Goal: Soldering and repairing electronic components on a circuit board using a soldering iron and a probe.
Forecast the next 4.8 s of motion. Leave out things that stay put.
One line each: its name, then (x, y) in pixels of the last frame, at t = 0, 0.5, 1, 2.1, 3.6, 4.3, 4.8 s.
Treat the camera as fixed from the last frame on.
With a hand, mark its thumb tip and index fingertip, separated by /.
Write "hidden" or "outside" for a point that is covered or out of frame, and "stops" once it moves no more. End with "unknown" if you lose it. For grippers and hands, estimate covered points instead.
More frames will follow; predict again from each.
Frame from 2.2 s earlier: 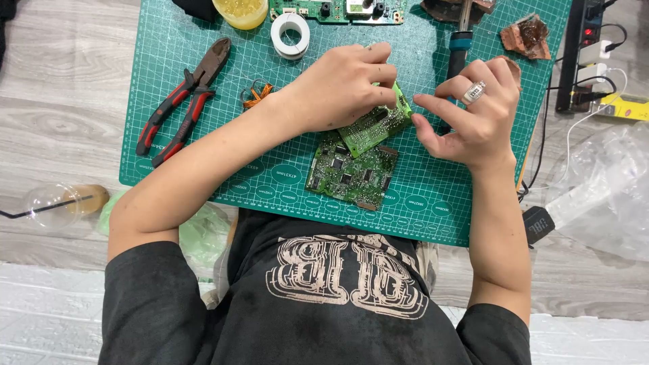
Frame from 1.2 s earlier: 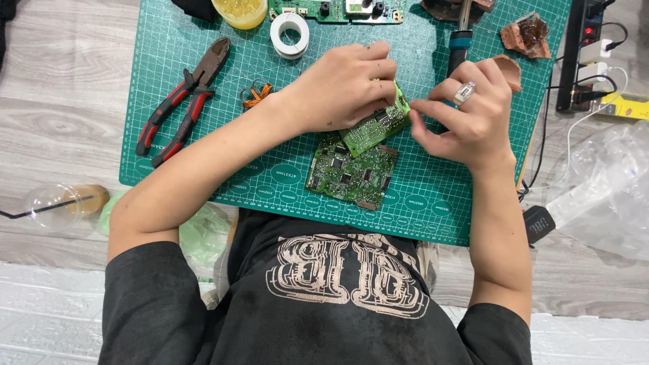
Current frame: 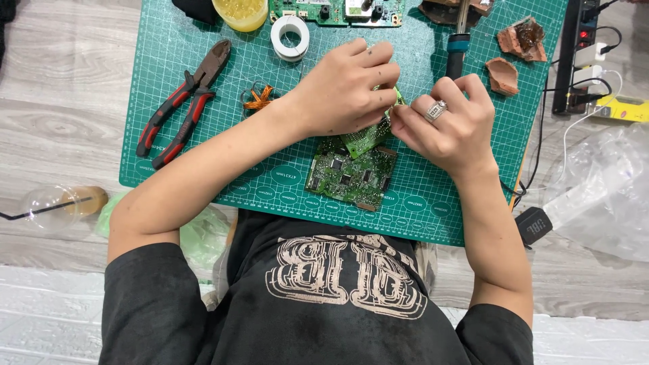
left hand: (389, 95)/(374, 96) (390, 113)/(380, 101) (394, 113)/(381, 102) (382, 107)/(384, 103) (386, 103)/(378, 103) (389, 111)/(385, 103) (388, 103)/(382, 101)
right hand: (393, 95)/(417, 120) (389, 102)/(407, 114) (396, 99)/(416, 119) (426, 102)/(426, 100) (423, 105)/(424, 101) (408, 109)/(411, 112) (398, 117)/(397, 117)

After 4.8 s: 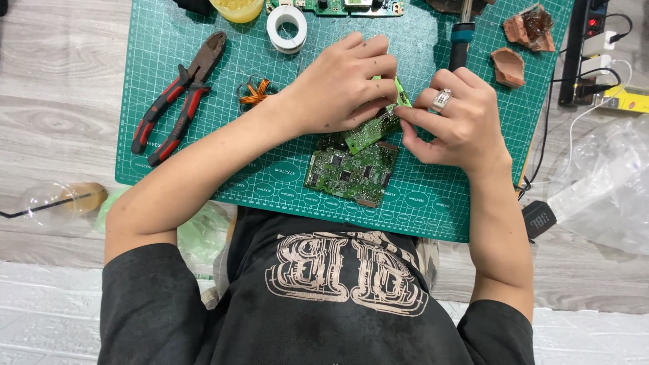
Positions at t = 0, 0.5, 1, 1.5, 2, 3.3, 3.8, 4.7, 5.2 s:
right hand: (400, 111)/(398, 112) (399, 112)/(394, 111) (399, 113)/(395, 113) (416, 98)/(411, 97) (419, 96)/(411, 96) (455, 74)/(444, 70) (387, 107)/(407, 111) (386, 118)/(404, 107) (405, 105)/(414, 97)

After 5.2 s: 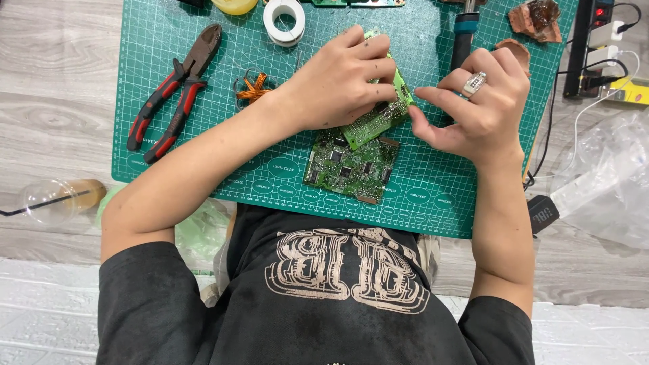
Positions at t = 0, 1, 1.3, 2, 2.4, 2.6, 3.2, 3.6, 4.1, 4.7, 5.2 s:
light green circuit board: (370, 100) (371, 101) (371, 101) (368, 83) stops
metal tweezers: hidden hidden hidden (269, 79) (267, 98) (237, 111) (239, 117) (300, 36) (357, 45) (361, 43) (363, 45)
teal-handled soldering iron: (465, 26) (465, 26) (465, 26) (465, 26) (465, 26) (465, 26) (464, 12) (638, 72) (512, 120) stops
left hand: (390, 87)/(386, 89) (391, 90)/(387, 89) (387, 84)/(391, 79) (241, 132)/(243, 129) (258, 116)/(265, 79) (220, 125)/(236, 89) (248, 131)/(253, 123) (320, 62)/(316, 58) (371, 50)/(364, 36) stops
right hand: (406, 100)/(416, 91) (411, 96)/(418, 91) (440, 84)/(442, 84) (503, 50)/(479, 49) (500, 53)/(491, 53) (498, 68)/(495, 67) (446, 34)/(450, 50) outside (544, 100)/(532, 117) (552, 98)/(533, 115) (549, 98)/(532, 115)

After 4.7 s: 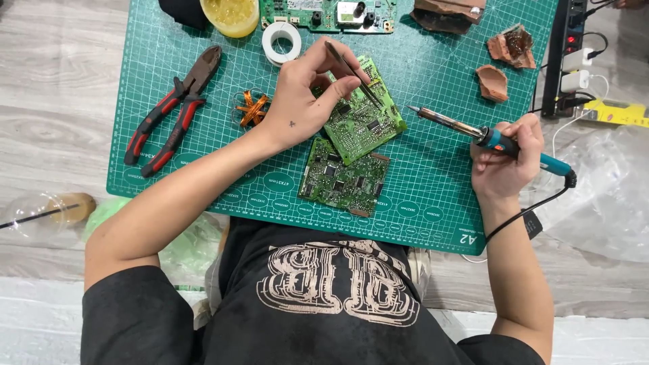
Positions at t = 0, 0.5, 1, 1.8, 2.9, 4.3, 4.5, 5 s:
metal tweezers: (354, 75) (355, 78) (356, 79) (365, 94) (369, 98) stops
teal-handled soldering iron: (492, 139) (489, 139) (487, 139) (484, 142) (472, 146) stops
left hand: (357, 78)/(357, 70) (360, 79)/(358, 72) (361, 79)/(360, 72) (368, 97)/(372, 90) (372, 102)/(374, 95) stops
right hand: (522, 124)/(506, 138) (519, 124)/(505, 137) (516, 124)/(505, 138) (512, 126)/(500, 139) (494, 129)/(488, 144) stops

